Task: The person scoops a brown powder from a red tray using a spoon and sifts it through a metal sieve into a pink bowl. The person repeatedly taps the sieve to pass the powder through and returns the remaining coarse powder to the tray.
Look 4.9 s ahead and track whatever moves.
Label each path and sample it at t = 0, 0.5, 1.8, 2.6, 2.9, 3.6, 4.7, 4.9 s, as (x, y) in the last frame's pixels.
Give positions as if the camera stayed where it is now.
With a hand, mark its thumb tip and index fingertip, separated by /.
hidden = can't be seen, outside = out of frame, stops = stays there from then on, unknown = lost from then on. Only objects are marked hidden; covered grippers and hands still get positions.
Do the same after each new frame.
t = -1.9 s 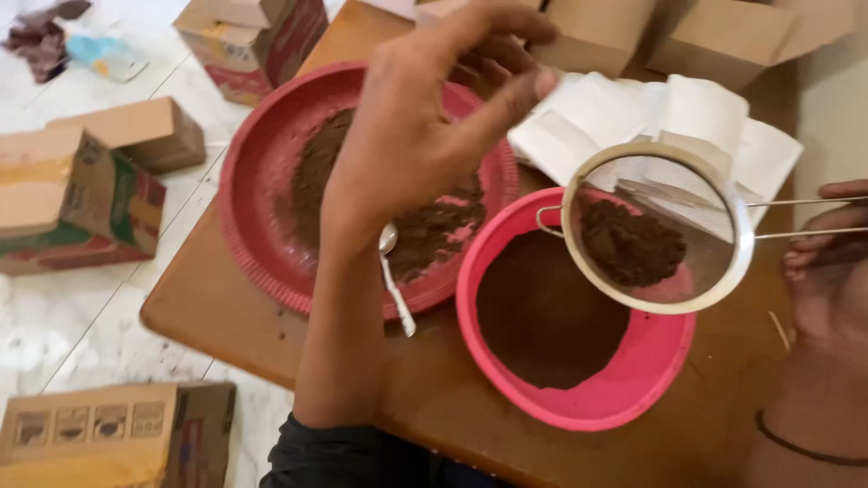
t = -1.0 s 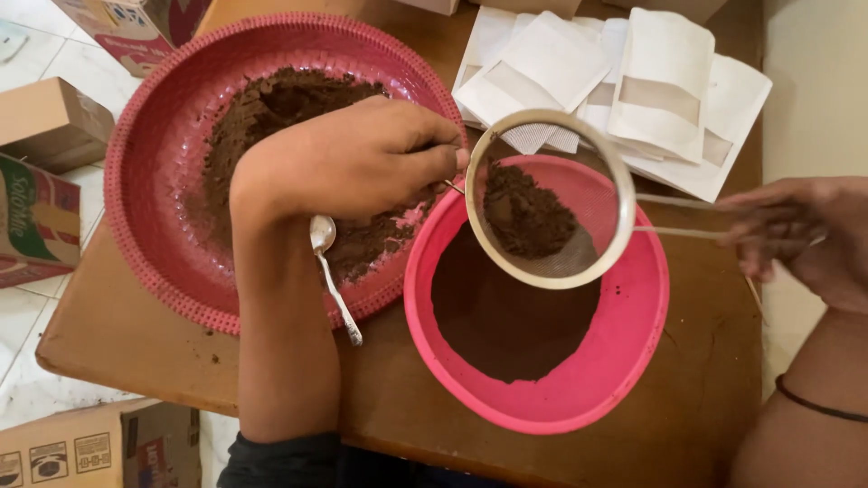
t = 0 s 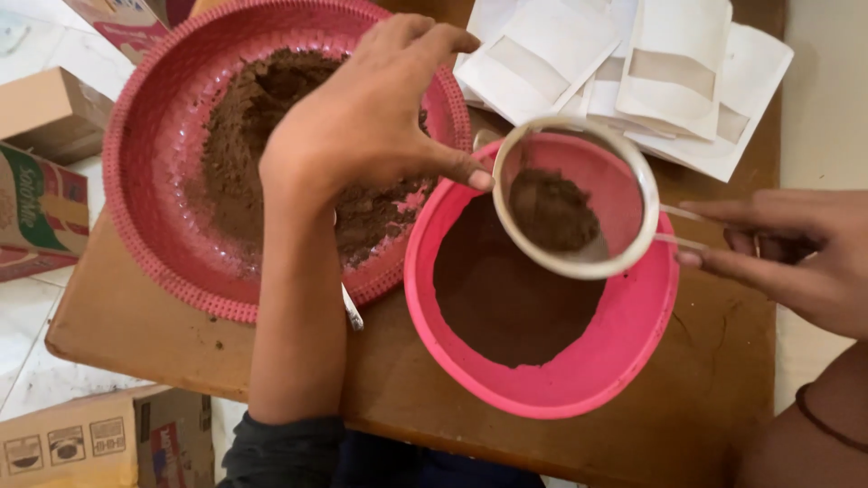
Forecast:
metal sieve with wire handle: (575, 198) (585, 201) (563, 223) (582, 213) (600, 212) (618, 191) (592, 194) (597, 193)
left hand: (488, 192)/(474, 47) (492, 194)/(488, 1) (471, 202)/(455, 44) (500, 209)/(482, 77) (527, 180)/(496, 81) (541, 153)/(518, 86) (513, 162)/(484, 66) (513, 156)/(487, 69)
right hand: (694, 263)/(679, 200) (705, 269)/(697, 204) (685, 287)/(673, 220) (711, 293)/(707, 247) (726, 286)/(719, 245) (731, 267)/(731, 216) (712, 270)/(710, 233) (711, 270)/(716, 231)

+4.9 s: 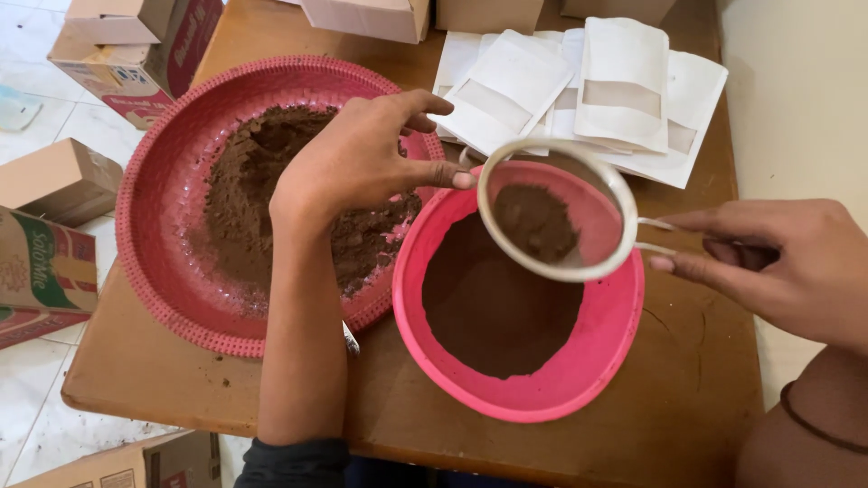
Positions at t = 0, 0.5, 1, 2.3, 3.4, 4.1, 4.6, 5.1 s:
metal sieve with wire handle: (557, 210) (551, 216) (551, 198) (528, 234) (525, 246) (538, 236) (547, 235) (546, 231)
left hand: (474, 185)/(447, 114) (476, 179)/(447, 109) (479, 176)/(450, 107) (425, 169)/(396, 99) (417, 160)/(390, 92) (463, 184)/(442, 177) (412, 206)/(420, 220) (425, 189)/(434, 191)
right hand: (663, 269)/(665, 235) (666, 276)/(663, 234) (653, 265)/(664, 228) (645, 291)/(630, 242) (637, 288)/(619, 235) (653, 286)/(632, 230) (658, 285)/(644, 227) (659, 285)/(645, 231)

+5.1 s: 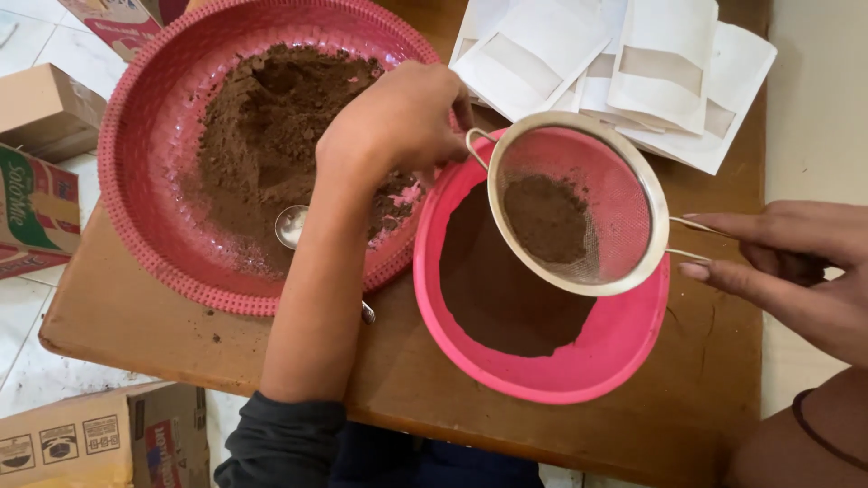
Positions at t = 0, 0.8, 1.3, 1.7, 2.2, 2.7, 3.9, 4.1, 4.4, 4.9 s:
metal sieve with wire handle: (578, 203) (569, 216) (563, 232) (561, 226) (553, 211) (561, 192) (544, 237) (540, 243) (546, 211) (548, 187)
left hand: (450, 146)/(459, 150) (477, 140)/(479, 108) (428, 161)/(460, 143) (467, 152)/(471, 123) (467, 160)/(473, 124) (456, 164)/(471, 145) (444, 172)/(463, 138) (468, 159)/(468, 112) (442, 164)/(472, 130) (455, 164)/(473, 147)
right hand: (696, 271)/(689, 212) (688, 282)/(679, 210) (691, 292)/(679, 221) (681, 285)/(671, 214) (673, 276)/(664, 208) (674, 265)/(670, 199) (663, 290)/(651, 225) (663, 298)/(647, 228) (665, 283)/(655, 212) (655, 260)/(655, 205)

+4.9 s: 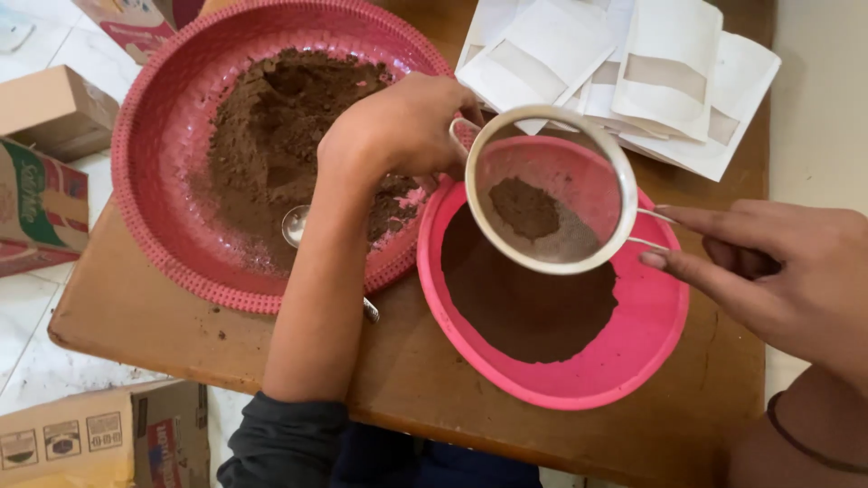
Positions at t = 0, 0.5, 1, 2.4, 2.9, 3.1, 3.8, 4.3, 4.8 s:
metal sieve with wire handle: (551, 190) (557, 197) (559, 206) (561, 210) (558, 220) (557, 219) (554, 222) (567, 236) (562, 253)
left hand: (459, 166)/(477, 150) (463, 171)/(478, 143) (463, 147)/(483, 126) (461, 145)/(481, 147) (452, 140)/(485, 132) (461, 175)/(480, 146) (461, 171)/(478, 142) (466, 185)/(479, 148) (475, 156)/(458, 123)
right hand: (656, 262)/(656, 208) (664, 272)/(661, 211) (673, 271)/(662, 208) (676, 271)/(660, 212) (675, 277)/(666, 220) (675, 279)/(663, 218) (670, 279)/(662, 231) (687, 284)/(673, 237) (681, 300)/(691, 277)

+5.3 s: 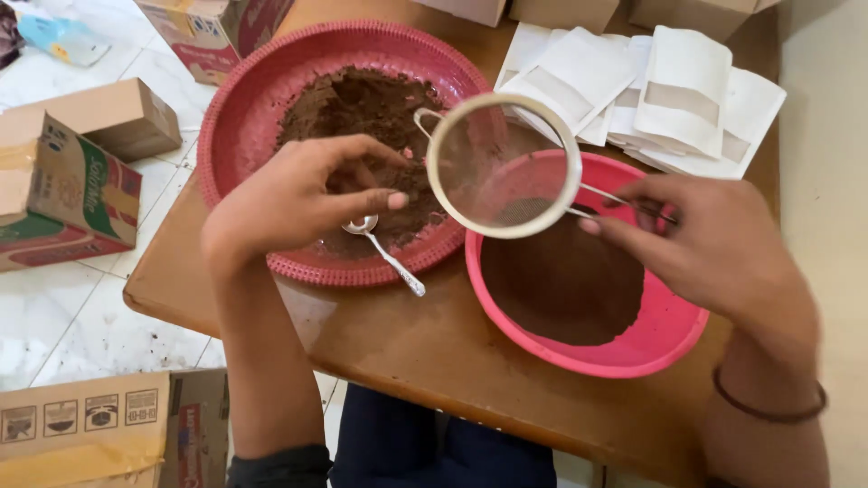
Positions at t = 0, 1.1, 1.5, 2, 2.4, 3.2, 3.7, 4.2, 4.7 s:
metal sieve with wire handle: (503, 165) (415, 119) (391, 135) (376, 139) (383, 145) (394, 131) (404, 131) (401, 132) (397, 139)
left hand: (407, 205)/(409, 171) (217, 67)/(244, 44) (285, 102)/(257, 56) (271, 82)/(237, 52) (267, 88)/(236, 61) (265, 63)/(250, 44) (271, 54)/(259, 37) (278, 49)/(261, 37) (286, 45)/(265, 35)
right hand: (588, 226)/(608, 214) (506, 171)/(504, 137) (455, 231)/(468, 177) (409, 250)/(424, 204) (435, 243)/(440, 200) (423, 235)/(420, 212) (429, 234)/(423, 211) (438, 228)/(431, 208) (427, 242)/(418, 220)

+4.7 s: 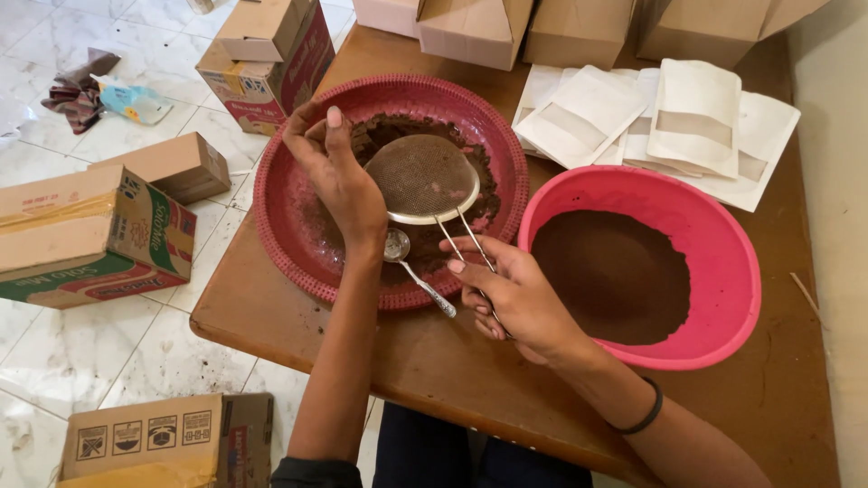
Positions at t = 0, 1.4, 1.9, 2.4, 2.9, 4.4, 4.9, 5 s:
metal sieve with wire handle: (422, 179) (435, 165) (441, 158) (466, 152) (402, 155) (305, 157) (339, 186) (334, 187)
pink plastic bowl: (639, 267) (639, 267) (639, 267) (639, 267) (639, 267) (639, 267) (654, 262) (659, 260)
left hand: (331, 112)/(314, 103) (452, 254)/(496, 226) (474, 231)/(485, 209) (506, 228)/(502, 205) (371, 195)/(378, 195) (266, 237)/(297, 231) (313, 265)/(286, 254) (306, 256)/(286, 261)
right hand: (451, 267)/(442, 248) (486, 234)/(461, 250) (470, 269)/(457, 274) (485, 263)/(468, 276) (491, 257)/(469, 277) (440, 318)/(452, 294) (451, 324)/(480, 302) (457, 325)/(476, 297)

